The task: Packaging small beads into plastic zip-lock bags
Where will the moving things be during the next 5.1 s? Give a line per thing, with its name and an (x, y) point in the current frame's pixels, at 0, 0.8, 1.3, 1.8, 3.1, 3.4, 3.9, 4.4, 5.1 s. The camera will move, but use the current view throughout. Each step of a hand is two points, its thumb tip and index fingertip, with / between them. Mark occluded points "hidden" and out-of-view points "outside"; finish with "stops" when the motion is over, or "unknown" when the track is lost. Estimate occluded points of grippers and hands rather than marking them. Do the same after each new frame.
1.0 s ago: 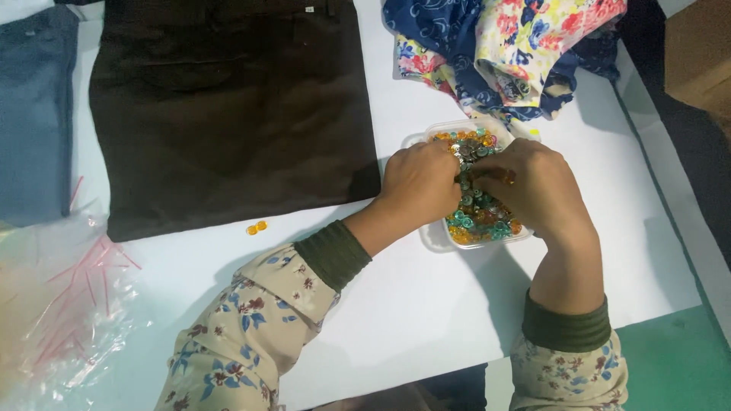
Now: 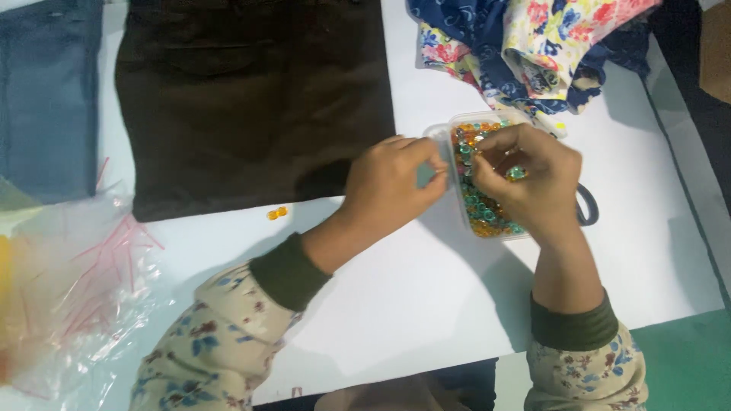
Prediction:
small amber bead: hidden (269, 240) (268, 235) (268, 229) (267, 221) stops
small amber bead: (477, 152) (288, 226) (275, 228) (280, 220) stops
left hand: (438, 174)/(432, 169) (267, 244)/(263, 241) (267, 236)/(262, 230) (266, 241)/(258, 239) (521, 173)/(510, 167) (518, 166)/(515, 170) (521, 176)/(505, 174) (517, 162)/(514, 169) (519, 168)/(519, 162)
right hand: (471, 160)/(483, 148) (290, 227)/(287, 231) (277, 226)/(272, 230) (288, 227)/(281, 229) (551, 172)/(527, 162) (537, 175)/(528, 166) (539, 185)/(527, 172) (543, 171)/(539, 168) (548, 174)/(541, 169)

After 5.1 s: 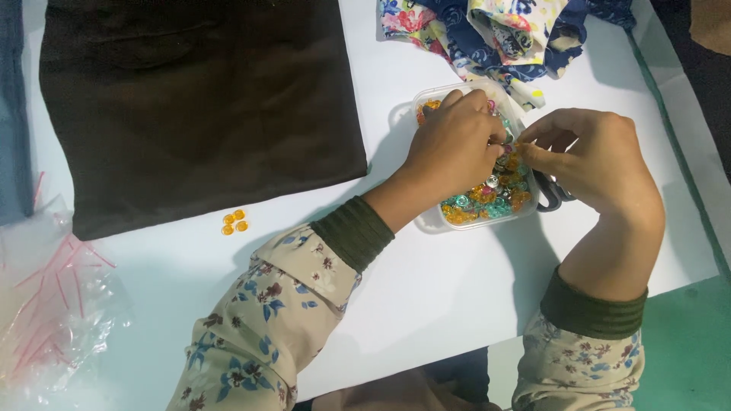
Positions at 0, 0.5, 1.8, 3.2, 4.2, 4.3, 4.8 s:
small amber bead: (516, 146) (516, 137) (514, 125) (246, 248) stops
left hand: (500, 149)/(500, 142) (495, 139)/(493, 143) (479, 152)/(481, 146) (223, 274)/(212, 259) (344, 261)/(345, 255) (387, 246)/(396, 240) (502, 155)/(521, 156)
right hand: (531, 154)/(523, 149) (527, 141)/(524, 139) (523, 132)/(521, 125) (252, 250)/(242, 247) (371, 203)/(365, 195) (423, 183)/(421, 173) (545, 165)/(531, 150)

